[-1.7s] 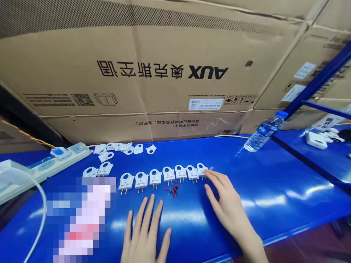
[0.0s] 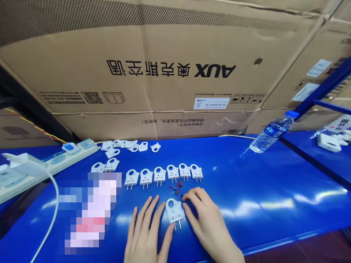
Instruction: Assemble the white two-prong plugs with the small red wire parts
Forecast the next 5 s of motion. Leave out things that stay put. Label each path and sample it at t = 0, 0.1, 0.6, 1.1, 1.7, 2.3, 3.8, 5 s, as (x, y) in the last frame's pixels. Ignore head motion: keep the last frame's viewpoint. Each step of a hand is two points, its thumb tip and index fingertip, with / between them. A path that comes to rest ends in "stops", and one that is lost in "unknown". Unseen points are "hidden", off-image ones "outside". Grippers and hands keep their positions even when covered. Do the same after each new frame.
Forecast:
small red wire part: hidden hidden (184, 201) (184, 200) (184, 199) (183, 197) (174, 209) (174, 211)
left hand: (167, 222)/(165, 202) (167, 223)/(166, 202) (169, 220)/(166, 201) (169, 221)/(167, 202) (169, 221)/(167, 201) (167, 222)/(167, 201) (168, 222)/(167, 204) (169, 223)/(167, 212)
right hand: (188, 202)/(182, 203) (188, 202)/(184, 204) (190, 202)/(180, 194) (189, 199)/(185, 202) (192, 199)/(184, 195) (188, 199)/(182, 197) (178, 207)/(172, 206) (179, 215)/(173, 214)

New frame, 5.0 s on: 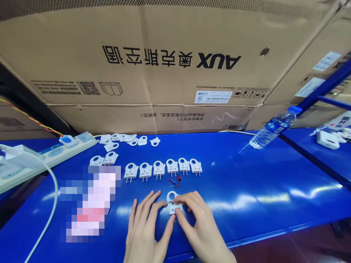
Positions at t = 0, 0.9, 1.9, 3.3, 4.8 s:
white two-prong plug with ring: (174, 204) (180, 203) (211, 174) (207, 167) (207, 167)
white two-prong plug with ring: (196, 166) (196, 166) (196, 166) (192, 187) (174, 203)
small red wire part: (173, 203) (178, 203) (210, 174) (206, 167) (206, 167)
right hand: (178, 207)/(172, 206) (183, 212)/(180, 208) (216, 179)/(211, 171) (198, 199)/(193, 193) (177, 201)/(174, 206)

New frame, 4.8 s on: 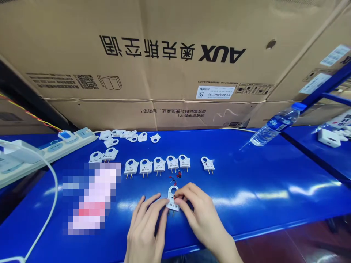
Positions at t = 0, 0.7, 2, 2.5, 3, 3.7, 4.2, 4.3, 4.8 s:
white two-prong plug with ring: (174, 199) (174, 200) (174, 199) (174, 198) (174, 197) (174, 197) (174, 198) (175, 198) (195, 180)
small red wire part: (174, 197) (173, 197) (173, 197) (172, 197) (173, 197) (173, 196) (172, 197) (173, 198) (194, 180)
right hand: (178, 197)/(174, 202) (175, 196)/(171, 199) (177, 192)/(173, 198) (178, 192)/(171, 193) (181, 197)/(172, 198) (180, 200)/(174, 199) (179, 206)/(175, 202) (180, 205)/(177, 203) (202, 185)/(199, 184)

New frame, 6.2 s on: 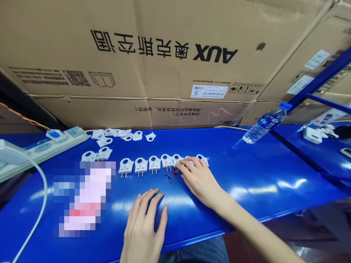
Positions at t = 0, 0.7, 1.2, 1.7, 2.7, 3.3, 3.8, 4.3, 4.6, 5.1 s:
white two-prong plug with ring: (178, 160) (168, 186) (169, 191) (171, 193) (174, 196) stops
small red wire part: hidden hidden (175, 177) (179, 188) (175, 195) (174, 196) (176, 193) (174, 195) stops
left hand: (164, 207)/(163, 194) (165, 209)/(162, 190) (163, 207)/(163, 196) (160, 208)/(162, 193) (168, 210)/(169, 194) (169, 212)/(169, 198) (170, 210)/(168, 197) (171, 210)/(168, 197) (171, 210)/(168, 198) (164, 208)/(167, 200)
right hand: (184, 173)/(175, 166) (174, 195)/(168, 191) (182, 189)/(176, 181) (184, 189)/(179, 190) (182, 194)/(180, 195) (179, 196)/(176, 192) (181, 195)/(176, 190) (178, 198)/(173, 188) (182, 194)/(175, 188) (175, 204)/(176, 196)

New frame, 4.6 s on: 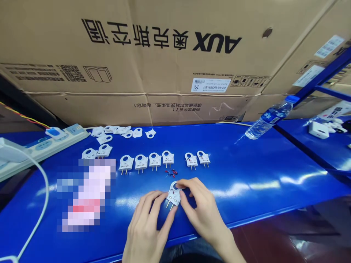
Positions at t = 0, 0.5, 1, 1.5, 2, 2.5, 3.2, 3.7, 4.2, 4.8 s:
white two-prong plug with ring: (175, 194) (175, 193) (178, 190) (180, 163) (178, 159) stops
white two-prong plug with ring: (168, 157) (168, 157) (168, 157) (168, 157) (168, 157) (166, 157) (166, 172) (167, 189) (163, 192) (162, 190)
small red wire part: (174, 191) (174, 191) (177, 190) (179, 162) (178, 159) stops
small red wire part: hidden hidden hidden hidden hidden hidden hidden hidden (174, 174) (179, 188)
left hand: (171, 207)/(168, 194) (164, 205)/(168, 196) (164, 205)/(168, 195) (165, 205)/(167, 194) (165, 205)/(167, 195) (165, 205)/(169, 196) (163, 203)/(159, 186) (154, 208)/(162, 195) (159, 209)/(160, 194) (160, 206)/(163, 195)
right hand: (182, 191)/(175, 185) (175, 200)/(176, 193) (181, 200)/(175, 194) (183, 168)/(178, 163) (183, 164)/(178, 158) (172, 162)/(170, 158) (172, 180)/(171, 179) (172, 199)/(169, 194) (184, 187)/(173, 176) (182, 187)/(179, 188)

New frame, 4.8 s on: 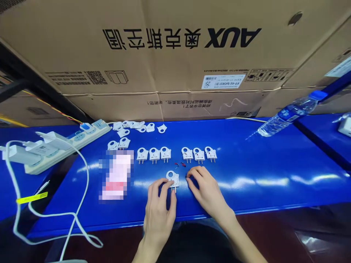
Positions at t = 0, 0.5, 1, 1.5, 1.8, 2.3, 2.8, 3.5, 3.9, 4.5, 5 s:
white two-prong plug with ring: (173, 179) (174, 181) (176, 180) (175, 183) (176, 182) (177, 179) (177, 177) (177, 176) (176, 173) (175, 169) (178, 154)
small red wire part: (186, 178) (187, 179) (180, 178) (179, 170) (177, 176) (175, 177) (174, 176) (175, 175) (173, 173) (172, 169) (176, 154)
left hand: (171, 191)/(173, 183) (171, 190)/(171, 181) (173, 188)/(168, 179) (173, 189)/(167, 179) (173, 188)/(167, 178) (174, 186)/(167, 177) (175, 184)/(174, 180) (175, 184)/(174, 181) (174, 183)/(173, 178) (173, 179)/(174, 173) (176, 159)/(177, 157)
right hand: (190, 178)/(187, 179) (191, 179)/(186, 178) (185, 180)/(181, 181) (186, 176)/(182, 175) (181, 177)/(177, 176) (176, 177)/(172, 175) (177, 177)/(173, 177) (179, 176)/(175, 175) (191, 162)/(186, 161) (187, 167)/(186, 166) (186, 170)/(187, 171)

